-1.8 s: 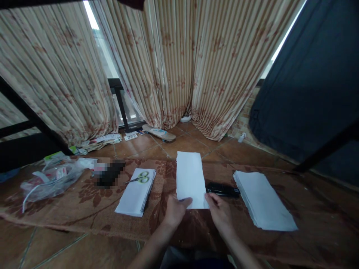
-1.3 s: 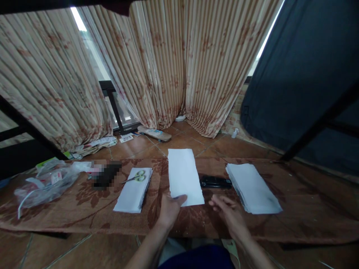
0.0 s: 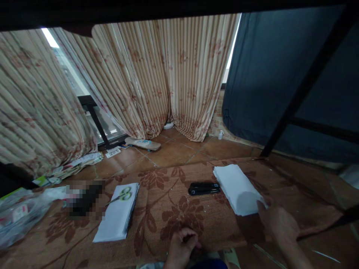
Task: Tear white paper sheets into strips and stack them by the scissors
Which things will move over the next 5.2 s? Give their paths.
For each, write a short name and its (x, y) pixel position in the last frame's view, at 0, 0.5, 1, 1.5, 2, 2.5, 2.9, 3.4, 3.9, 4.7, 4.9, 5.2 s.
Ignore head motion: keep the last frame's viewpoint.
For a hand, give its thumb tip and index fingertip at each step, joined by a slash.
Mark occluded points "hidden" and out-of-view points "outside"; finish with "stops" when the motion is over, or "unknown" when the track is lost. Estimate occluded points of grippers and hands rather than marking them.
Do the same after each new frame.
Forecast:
white paper strip: (117, 212) (117, 212) (117, 212) (117, 212) (112, 213) (114, 218) (104, 247) (169, 209) stops
left hand: (199, 235)/(198, 239) (170, 228)/(170, 232) (118, 247)/(120, 246) (115, 254)/(117, 245) (115, 255)/(117, 245) (114, 252)/(116, 245) (114, 250)/(114, 247) (143, 239)/(144, 234) (171, 234)/(177, 224) stops
right hand: (259, 201)/(266, 201) (213, 214)/(213, 216) (129, 263)/outside (127, 232)/(122, 237) (115, 215)/(118, 216) (113, 237)/(103, 243) (121, 258)/(109, 268) (183, 228)/(177, 230) (188, 227)/(177, 228) (164, 193)/(161, 185) (164, 193)/(161, 184) (166, 197)/(164, 189)

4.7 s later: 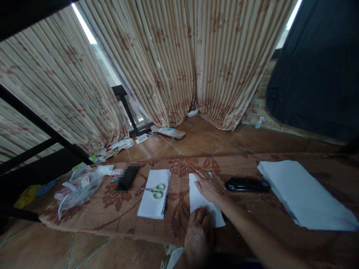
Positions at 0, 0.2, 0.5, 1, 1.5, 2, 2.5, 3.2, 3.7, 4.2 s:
right hand: (196, 183)/(193, 174) (197, 183)/(193, 173) (199, 187)/(195, 178) (205, 197)/(200, 188) (210, 203)/(204, 194) (218, 210)/(207, 198) (213, 195)/(204, 184) (218, 209)/(211, 197) (165, 207)/(162, 209) (165, 211)/(161, 213)

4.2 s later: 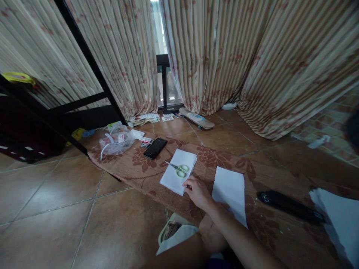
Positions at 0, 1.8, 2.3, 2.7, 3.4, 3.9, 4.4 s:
white paper strip: (178, 172) (216, 185) (231, 190) (233, 192) (230, 193) (237, 208) (229, 194)
left hand: (232, 227)/(237, 214) (225, 219)/(232, 213) (229, 221)/(238, 217) (231, 222)/(242, 216) (231, 222)/(239, 219) (231, 222)/(239, 219) (213, 190)/(214, 191)
right hand: (186, 188)/(182, 188) (231, 213)/(222, 211) (248, 211)/(240, 208) (260, 214)/(246, 208) (250, 221)/(243, 210) (245, 213)/(248, 222) (241, 217)/(246, 221)

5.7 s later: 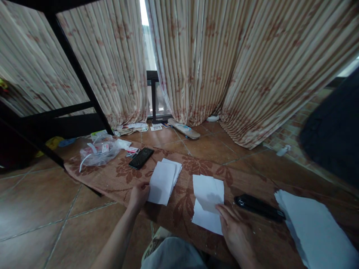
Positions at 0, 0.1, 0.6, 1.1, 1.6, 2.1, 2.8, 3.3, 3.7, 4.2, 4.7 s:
white paper strip: (162, 182) (162, 183) (149, 181) (141, 182) (161, 184) (163, 181) stops
left hand: (149, 187)/(151, 186) (150, 187)/(151, 186) (138, 186)/(138, 185) (129, 187)/(130, 186) (151, 182)/(153, 181) (174, 191)/(173, 184) (201, 194)/(202, 180) (202, 196)/(207, 181) (206, 196)/(210, 185) stops
right hand: (223, 216)/(215, 208) (222, 218)/(214, 209) (186, 183)/(183, 182) (173, 171)/(169, 169) (173, 169)/(170, 167) (220, 203)/(216, 198) (222, 205)/(222, 194) (221, 205)/(221, 192) (220, 208)/(223, 198) (218, 208)/(223, 199) (217, 209)/(222, 199)

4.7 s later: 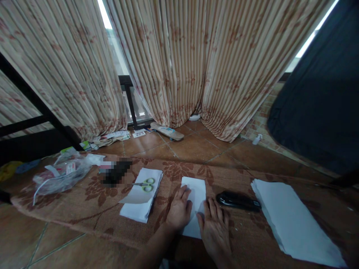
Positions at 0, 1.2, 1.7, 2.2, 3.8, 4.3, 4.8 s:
white paper strip: (140, 194) (140, 194) (140, 194) (143, 197) (194, 207) stops
left hand: (189, 203)/(192, 191) (195, 228)/(198, 219) unknown
right hand: (200, 214)/(205, 202) (201, 218)/(205, 205) (150, 207)/(146, 203) (150, 214)/(143, 212) (212, 238)/(196, 221) stops

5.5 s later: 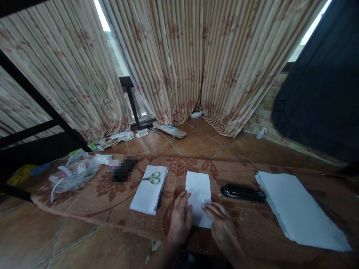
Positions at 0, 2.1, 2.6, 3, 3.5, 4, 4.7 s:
white paper strip: (198, 199) (202, 192) (202, 192) (202, 192) hidden hidden hidden
white paper strip: (149, 190) (143, 190) (128, 199) (181, 195) (198, 196) (201, 196) (198, 199)
right hand: (217, 225)/(200, 209) (149, 192)/(146, 193) (148, 208)/(137, 209) (199, 216)/(192, 215) (213, 222)/(204, 221) (214, 224)/(204, 221) (218, 228)/(204, 220)

